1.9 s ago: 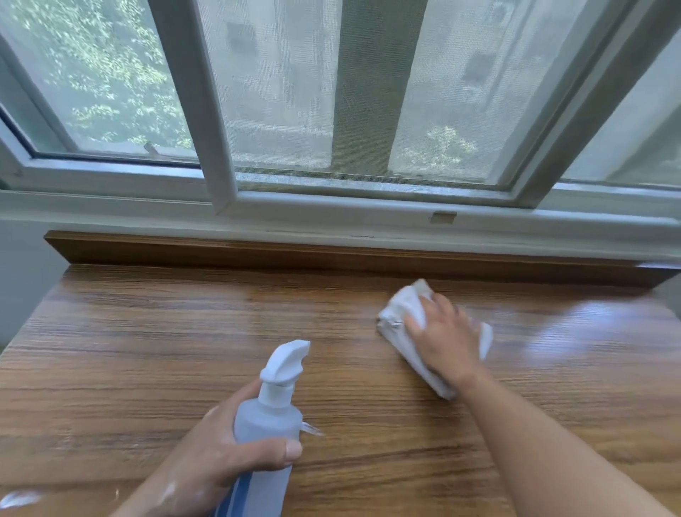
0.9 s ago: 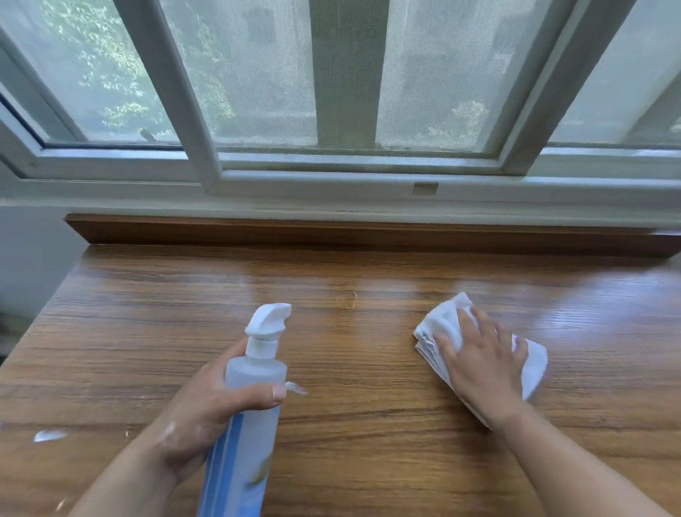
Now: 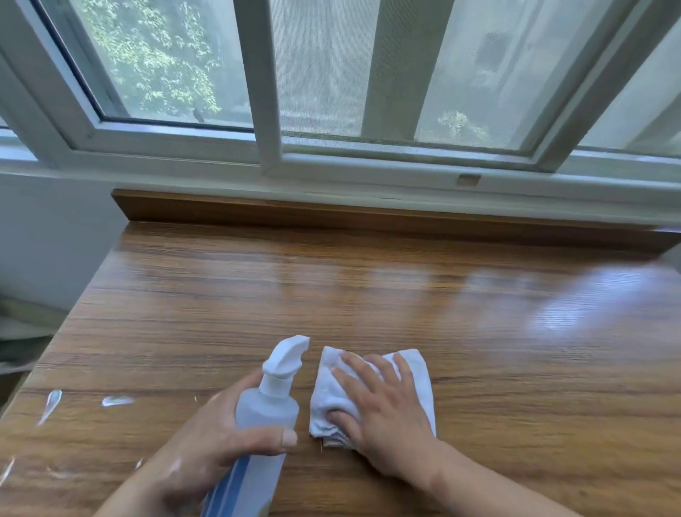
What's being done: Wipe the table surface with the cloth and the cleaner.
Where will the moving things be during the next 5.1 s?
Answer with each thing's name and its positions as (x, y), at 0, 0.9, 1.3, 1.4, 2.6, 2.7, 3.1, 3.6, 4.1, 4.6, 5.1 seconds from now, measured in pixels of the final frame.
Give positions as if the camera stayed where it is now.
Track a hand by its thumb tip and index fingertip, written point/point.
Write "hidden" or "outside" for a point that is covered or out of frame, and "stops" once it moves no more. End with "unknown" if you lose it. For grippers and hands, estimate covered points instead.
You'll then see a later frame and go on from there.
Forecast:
white spray bottle with blue label: (259, 441) (259, 405) (258, 400) (258, 405) outside outside outside outside outside outside outside
folded white cloth: (371, 397) (372, 394) (350, 282) (347, 264) (368, 469) (371, 462) (349, 452) (255, 348) (307, 460) (232, 335) (216, 492)
left hand: (300, 454)/(306, 380) (296, 404)/(290, 343) (299, 394)/(287, 338) (297, 400)/(286, 341) outside/(181, 512) outside outside/(163, 502) outside/(173, 477) outside/(137, 475) outside/(53, 494) outside
right hand: (331, 413)/(337, 376) (334, 420)/(337, 380) (320, 279)/(330, 254) (318, 261)/(329, 246) (330, 480)/(341, 430) (332, 482)/(344, 428) (307, 467)/(312, 412) (207, 373)/(224, 325) (261, 499)/(265, 436) (184, 347)/(209, 308) outside/(195, 445)

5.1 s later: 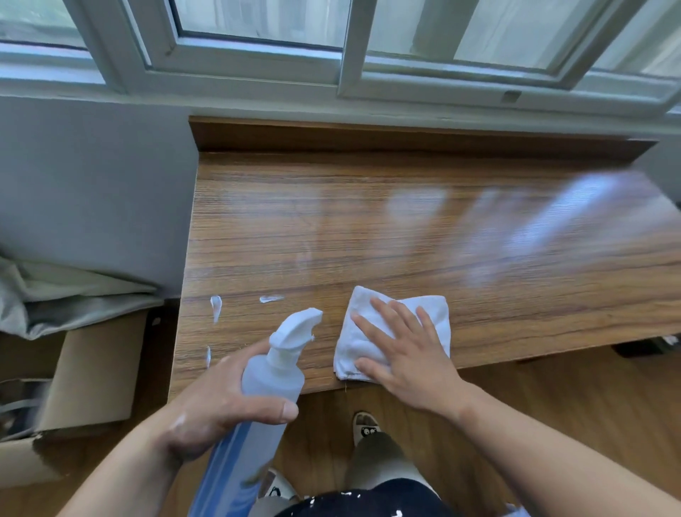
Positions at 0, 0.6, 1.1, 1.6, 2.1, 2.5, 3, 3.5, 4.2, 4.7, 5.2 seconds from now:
white spray bottle with blue label: (259, 416) (279, 355) (308, 329) (313, 274) (331, 271) (333, 255) (340, 219) (320, 249) (255, 398) (157, 455) (168, 446)
folded white cloth: (390, 336) (369, 223) (399, 319) (376, 214) (387, 247) (405, 283) (363, 175) (393, 292) (445, 287) (298, 315) (299, 295)
left hand: (298, 413)/(309, 351) (310, 359)/(317, 307) (350, 325)/(347, 277) (351, 278)/(333, 242) (363, 268)/(351, 236) (366, 253)/(354, 225) (377, 212)/(348, 197) (355, 236)/(332, 222) (288, 414)/(301, 343) (189, 471)/(209, 376) (210, 439)/(226, 374)
right hand: (362, 359)/(356, 313) (341, 234)/(344, 208) (375, 336)/(364, 305) (347, 217)/(354, 194) (361, 266)/(356, 239) (378, 297)/(373, 266) (339, 176)/(342, 158) (372, 319)/(362, 285) (422, 290)/(428, 268) (260, 336)/(265, 301) (265, 317)/(269, 281)

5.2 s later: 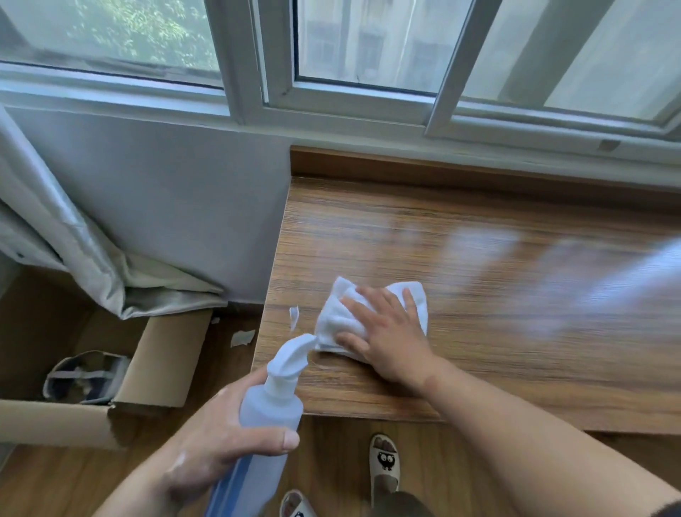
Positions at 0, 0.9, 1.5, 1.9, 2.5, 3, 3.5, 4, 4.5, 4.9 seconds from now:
white spray bottle with blue label: (261, 439) (252, 451) (197, 434) (168, 456) (167, 459) (187, 471) (227, 437) (208, 436) (168, 441) (207, 424)
folded white cloth: (371, 319) (367, 300) (347, 339) (301, 268) (308, 299) (317, 376) (308, 337) (431, 363) (310, 268) (316, 343)
left hand: (301, 441)/(309, 383) (286, 454)/(298, 397) (236, 430)/(252, 371) (201, 451)/(218, 387) (201, 450)/(224, 384) (225, 460)/(250, 395) (262, 432)/(271, 379) (239, 432)/(260, 371) (190, 457)/(217, 382) (223, 452)/(257, 369)
right hand: (339, 334)/(342, 301) (338, 311)/(342, 283) (313, 354)/(319, 322) (270, 273)/(280, 251) (277, 304)/(286, 276) (283, 400)/(286, 358) (269, 357)/(275, 321) (397, 372)/(405, 345) (279, 268)/(290, 248) (281, 361)/(289, 325)

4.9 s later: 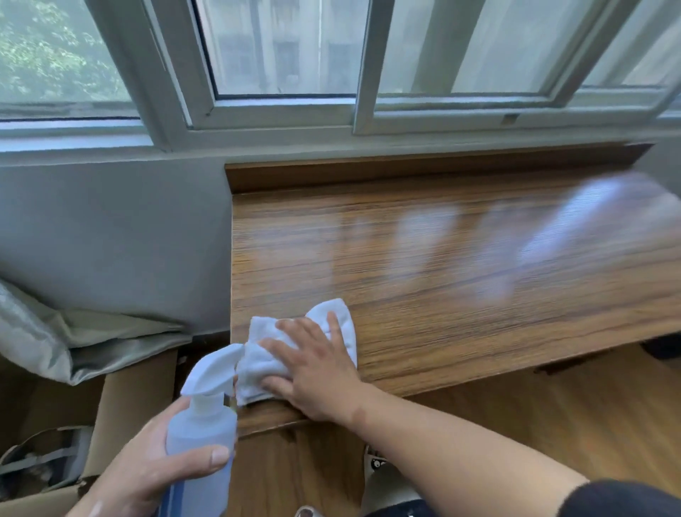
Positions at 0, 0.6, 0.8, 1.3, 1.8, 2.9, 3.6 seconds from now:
white spray bottle with blue label: (200, 456) (298, 326) (291, 292) (295, 257) (282, 228) (165, 273) (188, 281)
folded white cloth: (295, 351) (410, 332) (391, 316) (355, 205) (367, 265) (274, 298) (300, 213)
left hand: (222, 477)/(240, 390) (313, 328)/(317, 292) (312, 287)/(307, 266) (318, 239)/(298, 236) (304, 208)/(292, 213) (188, 267)/(195, 246) (212, 267)/(213, 249)
right hand: (264, 378)/(264, 340) (384, 341)/(387, 318) (361, 328)/(363, 307) (329, 204)/(337, 194) (346, 275)/(345, 257) (249, 325)/(246, 294) (274, 215)/(281, 203)

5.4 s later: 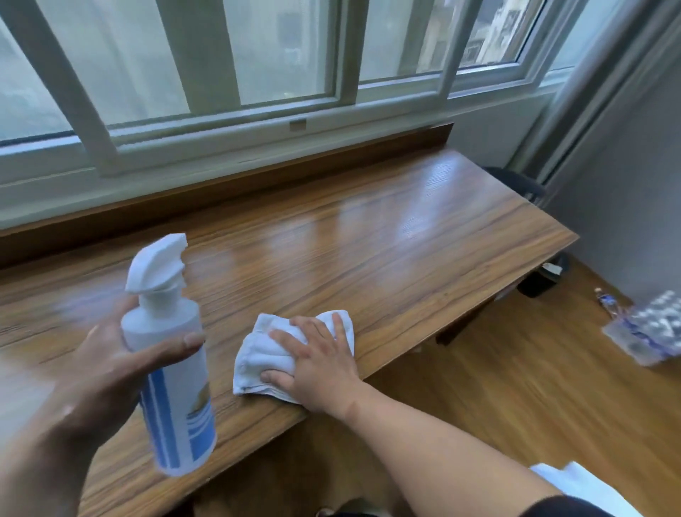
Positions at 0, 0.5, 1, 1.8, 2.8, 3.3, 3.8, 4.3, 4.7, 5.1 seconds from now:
white spray bottle with blue label: (170, 360) (330, 270) (370, 199) (406, 139) (406, 127) stops
folded white cloth: (292, 356) (393, 294) (422, 256) (450, 184) (455, 169) (455, 174) (462, 176) (459, 173) (459, 178) (463, 176)
left hand: (190, 346)/(178, 301) (368, 254)/(352, 227) (400, 180)/(386, 165) (438, 122)/(412, 118) (438, 115)/(402, 104) (438, 163)/(435, 164) (449, 180)/(432, 164) (453, 181)/(440, 170) (450, 186)/(437, 175) (466, 182)/(443, 171)
right hand: (263, 368)/(272, 328) (371, 295)/(377, 271) (403, 260)/(408, 242) (442, 187)/(431, 176) (451, 177)/(435, 163) (465, 164)/(458, 151) (476, 171)/(466, 149) (478, 176)/(468, 161) (479, 180)/(468, 167) (471, 176)/(456, 159)

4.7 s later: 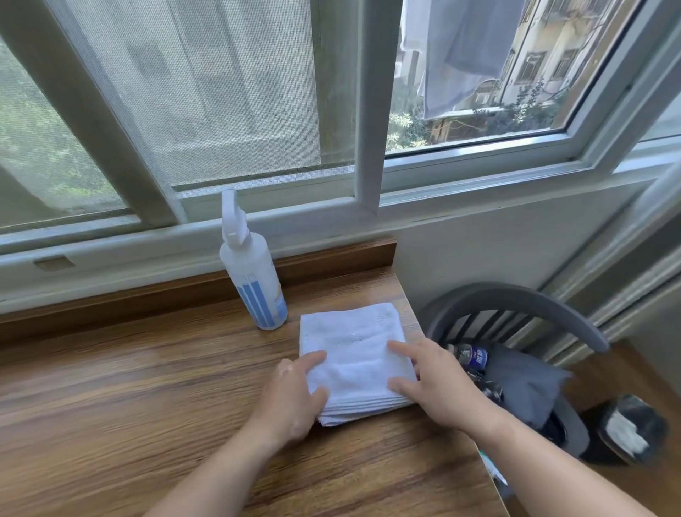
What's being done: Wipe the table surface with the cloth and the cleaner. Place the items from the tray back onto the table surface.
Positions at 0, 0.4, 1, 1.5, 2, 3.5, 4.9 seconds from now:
white spray bottle with blue label: (252, 270) (252, 270) (252, 270) (252, 270) (252, 270) (282, 255) (358, 270)
folded white cloth: (355, 360) (358, 364) (355, 363) (362, 320) (362, 312) stops
left hand: (325, 380)/(322, 344) (348, 383)/(335, 337) (356, 431)/(324, 352) (371, 360)/(332, 304) (371, 350)/(318, 300) (303, 297)/(273, 275) (542, 417)/(465, 356)
right hand: (388, 376)/(387, 335) (362, 375)/(362, 322) (383, 424)/(387, 345) (391, 350)/(392, 297) (406, 364)/(400, 311) (387, 379)/(396, 324) (639, 413)/(607, 367)

